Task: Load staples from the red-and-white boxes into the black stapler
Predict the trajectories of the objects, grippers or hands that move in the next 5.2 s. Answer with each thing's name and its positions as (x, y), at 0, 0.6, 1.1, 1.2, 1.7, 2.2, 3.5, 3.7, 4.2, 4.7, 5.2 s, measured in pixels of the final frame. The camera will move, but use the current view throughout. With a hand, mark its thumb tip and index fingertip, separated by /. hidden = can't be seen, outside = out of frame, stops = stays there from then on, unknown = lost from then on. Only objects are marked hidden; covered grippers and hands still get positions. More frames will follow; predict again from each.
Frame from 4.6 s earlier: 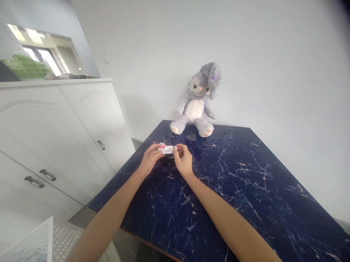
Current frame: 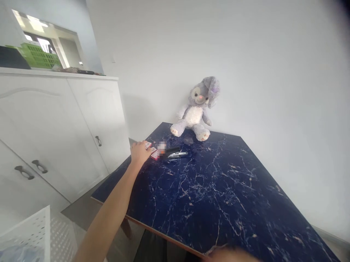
red-and-white staple box: hidden hidden hidden hidden hidden hidden hidden hidden (151, 168) (166, 184) (165, 176)
left hand: (149, 148)/(148, 144) (164, 157)/(165, 149) (164, 157)/(164, 148) (164, 157)/(164, 148) (164, 158)/(165, 149) (167, 160)/(166, 150) (155, 150)/(155, 147) (159, 156)/(160, 157) (159, 155)/(160, 152) (172, 169)/(173, 161) (165, 149)/(170, 148)

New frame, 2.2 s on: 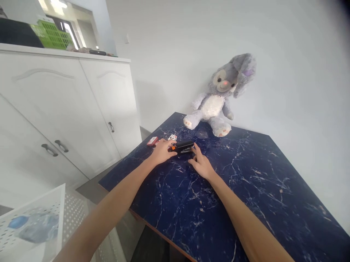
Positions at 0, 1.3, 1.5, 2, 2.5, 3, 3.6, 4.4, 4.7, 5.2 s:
black stapler with orange button: (183, 148) (184, 151) (184, 150) (183, 152) (184, 151) (184, 151) (195, 157) (207, 176) (219, 183) (227, 180)
red-and-white staple box: hidden hidden hidden (160, 161) (174, 181) (174, 172) (174, 172) (185, 189) (208, 201) (216, 199)
red-and-white staple box: hidden hidden hidden hidden (180, 166) (180, 167) (202, 170) (207, 187) (218, 194) (226, 196)
red-and-white staple box: hidden (167, 149) (168, 149) (168, 149) (170, 148) hidden hidden (187, 171) (197, 164) hidden
small white box with black print: (172, 138) (172, 138) (172, 138) (172, 138) (172, 138) (176, 139) (188, 149) (207, 166) stops
left hand: (177, 154)/(177, 143) (164, 142)/(165, 139) (169, 150)/(170, 151) (169, 147)/(170, 144) (183, 165)/(185, 157) (176, 142)/(181, 141) (194, 163)/(197, 154) (190, 194)/(192, 158) (211, 203)/(206, 165) (200, 165)/(205, 160)
right hand: (191, 161)/(194, 142) (192, 158)/(196, 143) (192, 158)/(195, 144) (190, 159)/(193, 146) (192, 158)/(193, 154) (189, 170)/(180, 165) (210, 176)/(206, 172) (214, 183)/(209, 173) (223, 188)/(223, 185) (231, 190)/(233, 188)

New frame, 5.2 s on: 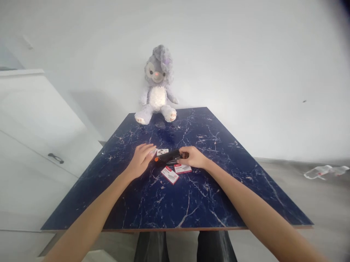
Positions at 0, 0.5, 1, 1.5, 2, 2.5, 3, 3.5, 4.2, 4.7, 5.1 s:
black stapler with orange button: (167, 157) (173, 159) (162, 164) stops
red-and-white staple box: (170, 175) (170, 175) (170, 175) (167, 176) (170, 176) (167, 162) (159, 156) (159, 155) (159, 157) (158, 153) (160, 156)
silver strip of staples: hidden hidden hidden hidden hidden hidden hidden hidden hidden (180, 144) (174, 152)
left hand: (150, 154)/(156, 149) (154, 157)/(160, 149) (150, 155)/(153, 145) (153, 158)/(158, 151) (154, 159)/(158, 156) (158, 162)/(165, 154) (149, 153)/(156, 151) (155, 155)/(156, 151) (156, 158)/(157, 153) (153, 154)/(154, 151) (157, 158)/(156, 155)
right hand: (179, 163)/(181, 160) (180, 162)/(181, 159) (196, 159)/(196, 157) (172, 175)/(177, 171) (173, 181)/(172, 177) (170, 170)/(164, 162) (171, 163)/(167, 157) (174, 161)/(167, 157) (174, 160)/(169, 158) (184, 147)/(183, 147) (173, 156)/(172, 156)

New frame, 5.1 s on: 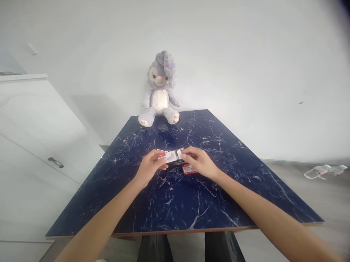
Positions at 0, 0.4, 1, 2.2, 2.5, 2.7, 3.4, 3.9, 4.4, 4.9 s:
red-and-white staple box: (168, 156) (169, 160) (169, 157) (178, 177) stops
silver strip of staples: (183, 151) (183, 151) (184, 149) (192, 144) (190, 157) (190, 158) hidden hidden (191, 151) (189, 154)
left hand: (167, 158)/(165, 155) (171, 165)/(168, 158) (162, 160)/(167, 151) (167, 167)/(168, 156) (164, 167)/(166, 156) stops
right hand: (183, 156)/(181, 156) (180, 163)/(177, 161) (185, 158)/(181, 155) (194, 146)/(191, 145) (192, 159)/(189, 158) (191, 161)/(188, 160) (190, 158)/(188, 158) (194, 148)/(194, 145) (191, 152)/(189, 148) (190, 154)/(190, 153)

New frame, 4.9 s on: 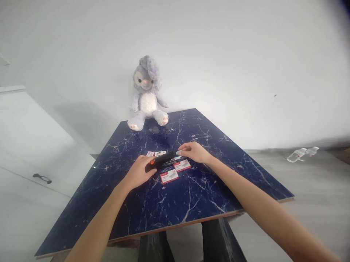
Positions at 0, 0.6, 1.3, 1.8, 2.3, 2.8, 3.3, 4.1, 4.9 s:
black stapler with orange button: (161, 160) (162, 161) (161, 160) (163, 160) (161, 160) (161, 161) (164, 161) (165, 161) (170, 159)
left hand: (155, 169)/(157, 159) (155, 169)/(157, 159) (155, 170)/(156, 158) (154, 170)/(155, 157) (154, 170)/(156, 157) (155, 169)/(156, 158) (159, 171)/(158, 158) (161, 171)/(161, 157) (162, 168)/(164, 155)
right hand: (179, 153)/(179, 152) (181, 158)/(180, 158) (180, 158)/(179, 155) (184, 151)/(181, 150) (177, 147)/(176, 149) (173, 151)/(172, 153) (189, 145)/(188, 145) (177, 153)/(177, 151) (175, 152)/(173, 145)

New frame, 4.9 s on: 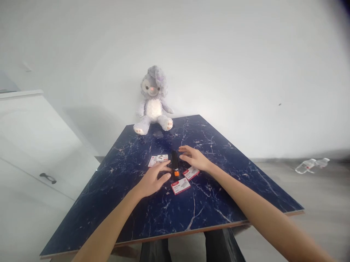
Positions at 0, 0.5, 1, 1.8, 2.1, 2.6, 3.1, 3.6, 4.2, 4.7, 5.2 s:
red-and-white staple box: (180, 186) (180, 186) (180, 186) (184, 190) (186, 211) (182, 205) (168, 175) (168, 173) (168, 176) (169, 181) (170, 181)
red-and-white staple box: (191, 173) (191, 173) (191, 173) (191, 173) (191, 173) (191, 173) (191, 173) (187, 174) (165, 165) (164, 173) (167, 173)
red-and-white staple box: (153, 161) (155, 167) (168, 176) (169, 173) (169, 173) (169, 173) hidden hidden hidden hidden hidden
left hand: (167, 173)/(169, 160) (155, 172)/(157, 163) (169, 181)/(166, 170) (181, 198)/(186, 193) (181, 221)/(196, 210) (178, 217)/(189, 198) (169, 184)/(169, 172) (169, 182)/(170, 165) (162, 176)/(166, 157) (169, 179)/(169, 161) (170, 181)/(171, 159)
right hand: (180, 157)/(178, 150) (178, 177)/(175, 150) (179, 168)/(174, 151) (183, 157)/(180, 160) (183, 157)/(181, 162) (182, 157)/(182, 162) (182, 165)/(188, 166) (191, 181)/(186, 168) (173, 170)/(172, 163) (176, 165)/(174, 161) (177, 164)/(180, 162)

